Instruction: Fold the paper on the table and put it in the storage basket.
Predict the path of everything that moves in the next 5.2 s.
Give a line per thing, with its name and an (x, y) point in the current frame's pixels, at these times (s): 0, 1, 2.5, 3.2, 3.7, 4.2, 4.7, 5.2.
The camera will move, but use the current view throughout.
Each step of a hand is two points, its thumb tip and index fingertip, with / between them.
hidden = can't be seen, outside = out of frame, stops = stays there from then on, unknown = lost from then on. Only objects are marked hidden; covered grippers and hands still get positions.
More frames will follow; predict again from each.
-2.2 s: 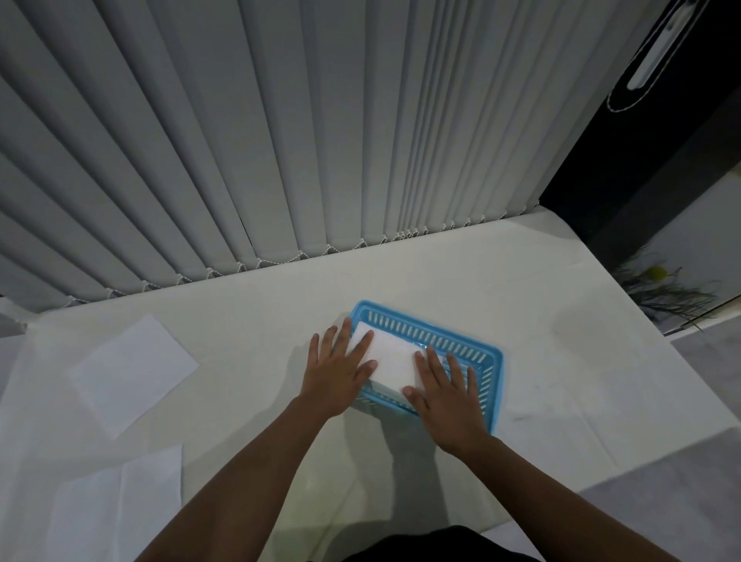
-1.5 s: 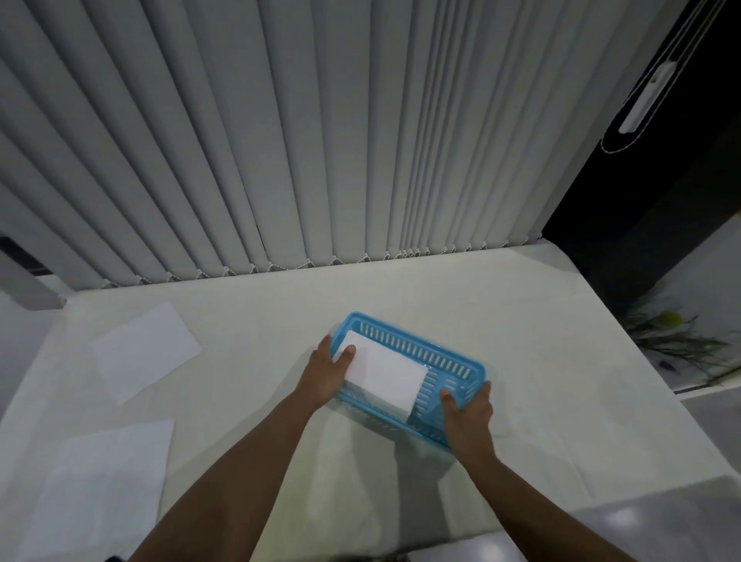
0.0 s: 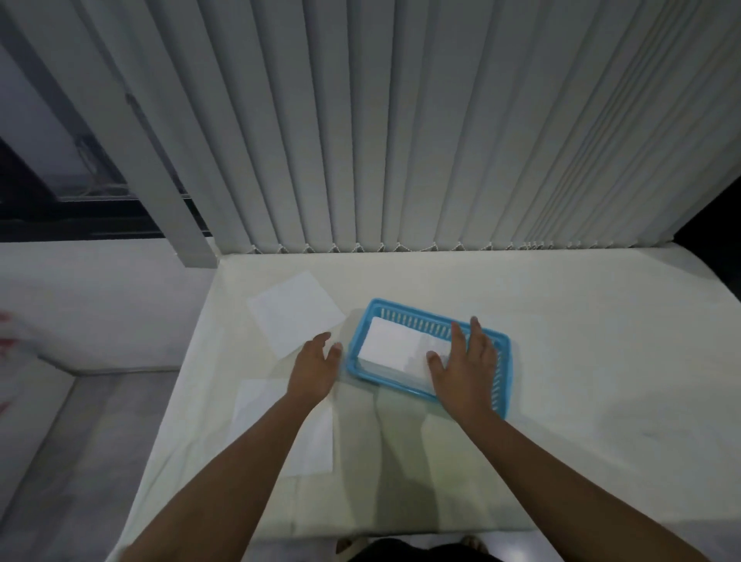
white paper sheet: (284, 426) (286, 425) (300, 431) (300, 357) (373, 325) (414, 353) stops
left hand: (336, 343)/(327, 335) (243, 433)/(232, 415) (265, 436)/(271, 439) (306, 366)/(308, 352) (336, 317)/(345, 331) (355, 338)/(366, 343) (345, 339)/(364, 333) (355, 339)/(369, 333)
right hand: (433, 352)/(456, 325) (272, 394)/(253, 365) (323, 394)/(299, 367) (324, 365)/(323, 375) (405, 344)/(407, 351) (453, 368)/(457, 374) (457, 359)/(452, 368) (463, 366)/(460, 367)

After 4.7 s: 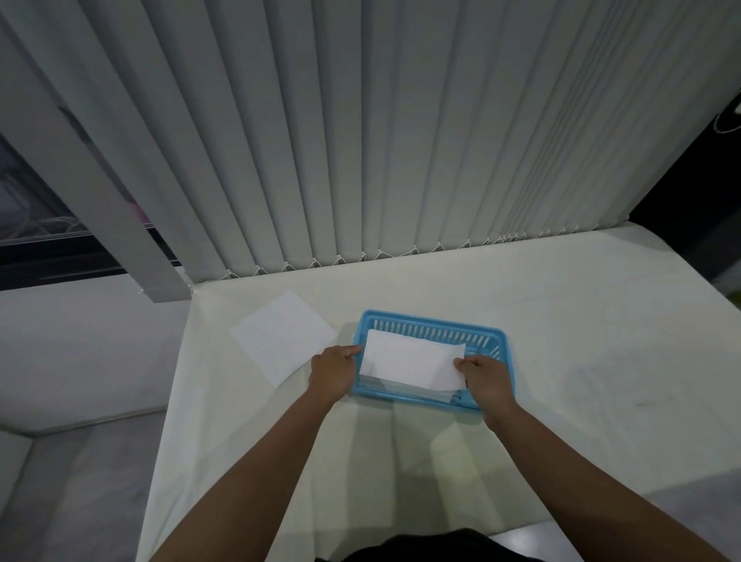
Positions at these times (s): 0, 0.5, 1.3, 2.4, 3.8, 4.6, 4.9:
left hand: (343, 357)/(361, 347) (353, 355)/(365, 347) (357, 354)/(360, 343) (288, 333)/(272, 316) (292, 355)/(283, 346) (276, 345)/(270, 342) (282, 344)/(284, 339)
right hand: (459, 361)/(455, 371) (465, 367)/(462, 369) (454, 359)/(453, 362) (343, 321)/(348, 297) (315, 320)/(309, 325) (328, 324)/(317, 328) (315, 352)/(327, 375)

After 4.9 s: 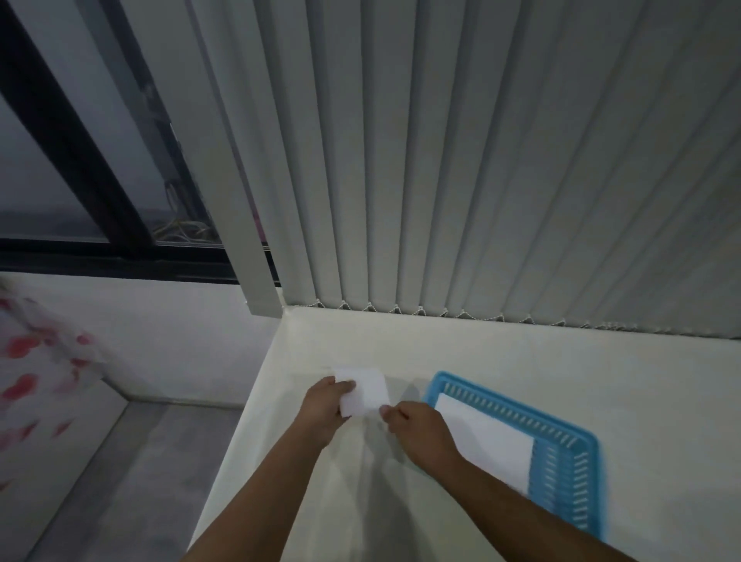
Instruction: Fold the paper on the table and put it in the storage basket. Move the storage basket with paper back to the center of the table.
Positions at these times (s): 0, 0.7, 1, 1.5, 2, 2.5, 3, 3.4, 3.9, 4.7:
blue plastic basket: (513, 455) (513, 455) (513, 455) (513, 455) (513, 455) (513, 455) (513, 455) (513, 455) (513, 455) (572, 431)
white paper sheet: (362, 392) (428, 402) (461, 405) (498, 435) (487, 441) (480, 437) (479, 438) (482, 438) (482, 438) (556, 425)
left hand: (355, 386)/(357, 382) (412, 397)/(412, 396) (443, 399)/(445, 398) (432, 402)/(438, 412) (407, 418)/(423, 409) (400, 415)/(426, 412) (404, 416)/(426, 410) (470, 428)/(462, 396) (445, 425)/(429, 389) (506, 375)/(508, 391)
right hand: (385, 404)/(392, 431) (463, 419)/(464, 425) (488, 427)/(492, 434) (528, 464)/(542, 476) (538, 461)/(540, 476) (526, 451)/(526, 460) (523, 456)/(527, 460) (493, 458)/(506, 423) (526, 468)/(550, 439) (647, 455)/(660, 458)

